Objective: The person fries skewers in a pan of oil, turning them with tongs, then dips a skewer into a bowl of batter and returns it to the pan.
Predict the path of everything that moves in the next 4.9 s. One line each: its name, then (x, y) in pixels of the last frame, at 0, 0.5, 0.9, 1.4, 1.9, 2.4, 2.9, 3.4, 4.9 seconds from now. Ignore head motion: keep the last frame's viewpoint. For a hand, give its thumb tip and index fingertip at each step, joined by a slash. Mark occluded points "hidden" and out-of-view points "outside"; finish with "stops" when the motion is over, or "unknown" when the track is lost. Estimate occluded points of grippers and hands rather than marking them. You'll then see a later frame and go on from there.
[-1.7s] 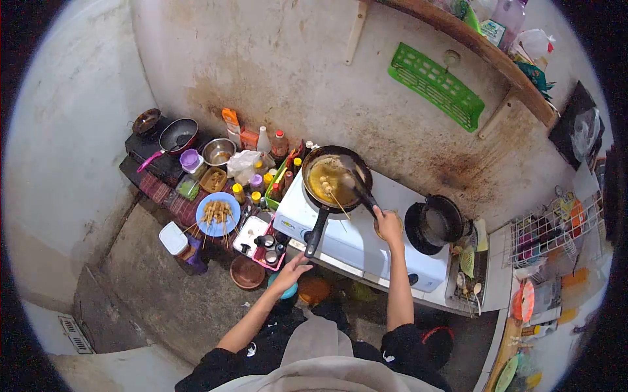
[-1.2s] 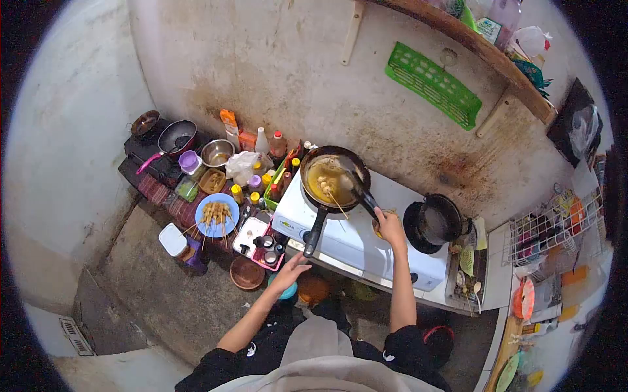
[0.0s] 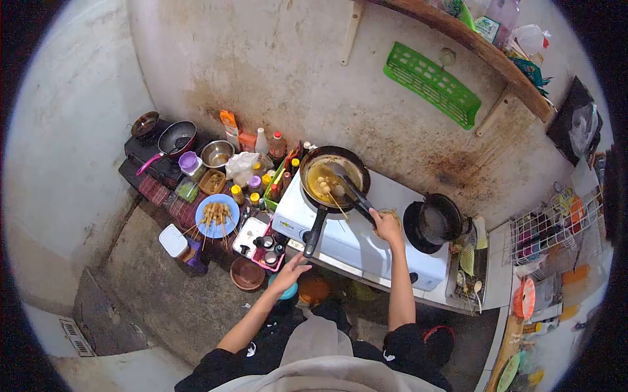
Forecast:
right hand: (372, 211)/(377, 226) (372, 208)/(376, 224) (371, 200)/(375, 214) (366, 197)/(372, 212) (371, 202)/(377, 214) (378, 207)/(384, 217) (378, 210)/(382, 225) (378, 210)/(382, 224) (368, 200)/(374, 213)

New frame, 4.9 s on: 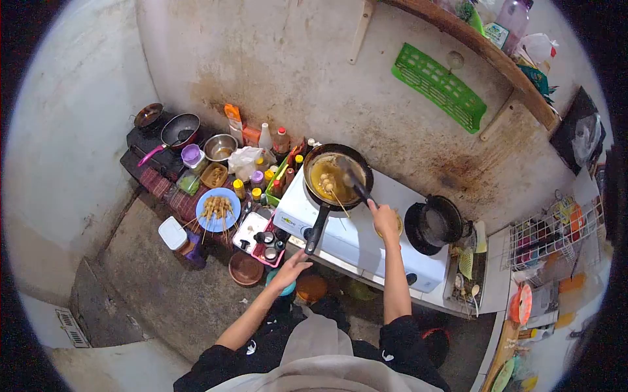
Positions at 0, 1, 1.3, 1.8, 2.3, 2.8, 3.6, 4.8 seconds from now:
black kitchen tongs: (358, 184) (358, 187) (357, 187) (361, 194) (361, 194) (362, 194) (366, 194) (362, 199)
right hand: (372, 199)/(376, 212) (374, 200)/(380, 209) (373, 204)/(380, 213) (379, 210)/(382, 225) (379, 210)/(383, 221) (380, 210)/(382, 223) (378, 208)/(381, 223) (370, 216)/(384, 211)

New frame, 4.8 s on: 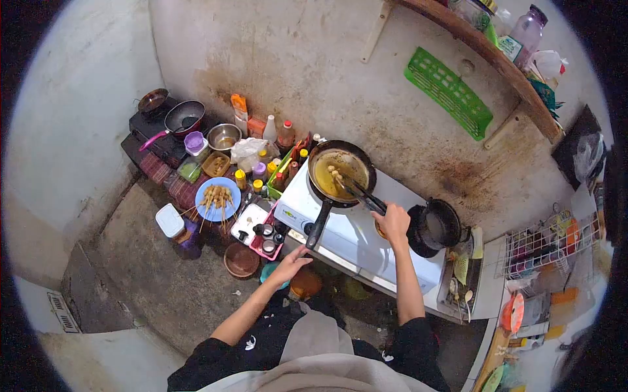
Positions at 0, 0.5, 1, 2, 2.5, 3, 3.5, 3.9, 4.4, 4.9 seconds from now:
black kitchen tongs: (366, 197) (366, 200) (374, 198) (358, 197) (352, 188) (355, 198) (367, 199) (361, 204) stops
wooden skewer with meatballs: (341, 181) (337, 183) (341, 186) (333, 186) (329, 181) (333, 191) stops
right hand: (373, 214)/(387, 210) (378, 219)/(389, 211) (383, 214)/(394, 209) (369, 214)/(379, 207) (364, 205)/(372, 193) (369, 217)/(376, 203) (379, 219)/(388, 208) (372, 221)/(382, 213) (378, 217)/(385, 218) (377, 218)/(384, 214)

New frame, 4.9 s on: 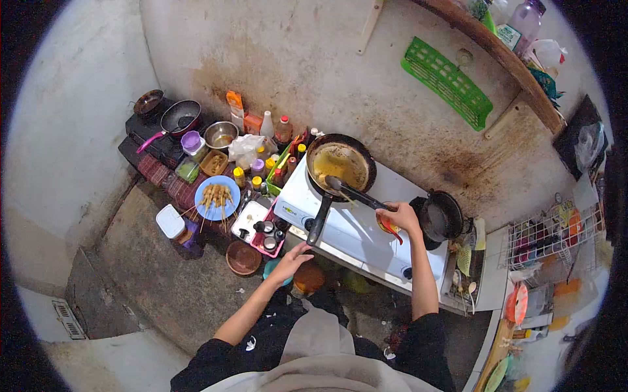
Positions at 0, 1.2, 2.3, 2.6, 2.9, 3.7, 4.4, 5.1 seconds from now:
black kitchen tongs: (362, 197) (360, 182) (350, 179) (363, 172) (378, 183) (347, 183) (351, 193) (355, 200)
wooden skewer with meatballs: (332, 187) (339, 171) (336, 171) (338, 172) (338, 172) (336, 173) (337, 177) (341, 180)
right hand: (378, 212)/(385, 207) (374, 199)/(382, 188) (363, 194)/(371, 182) (377, 194)/(388, 193) (393, 203)/(395, 212) (358, 199)/(366, 186) (362, 210)/(370, 197) (366, 218)/(374, 206)

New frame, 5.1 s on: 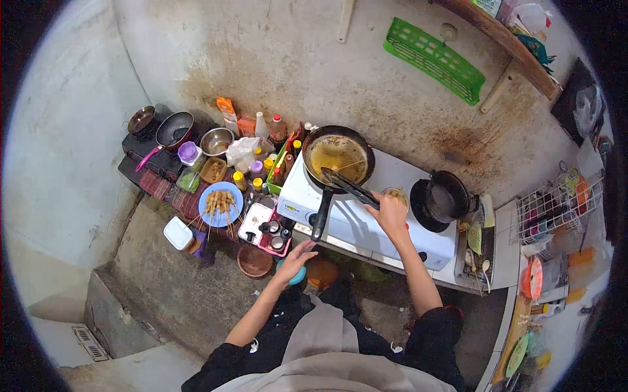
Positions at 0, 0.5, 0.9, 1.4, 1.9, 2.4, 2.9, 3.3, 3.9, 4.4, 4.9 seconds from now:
black kitchen tongs: (354, 190) (373, 175) (371, 169) (374, 169) (372, 171) stops
right hand: (367, 207)/(374, 194) (390, 191)/(402, 202) (387, 178)/(403, 190) (390, 176)/(404, 189) (390, 179)/(403, 192) (389, 181)/(401, 198) stops

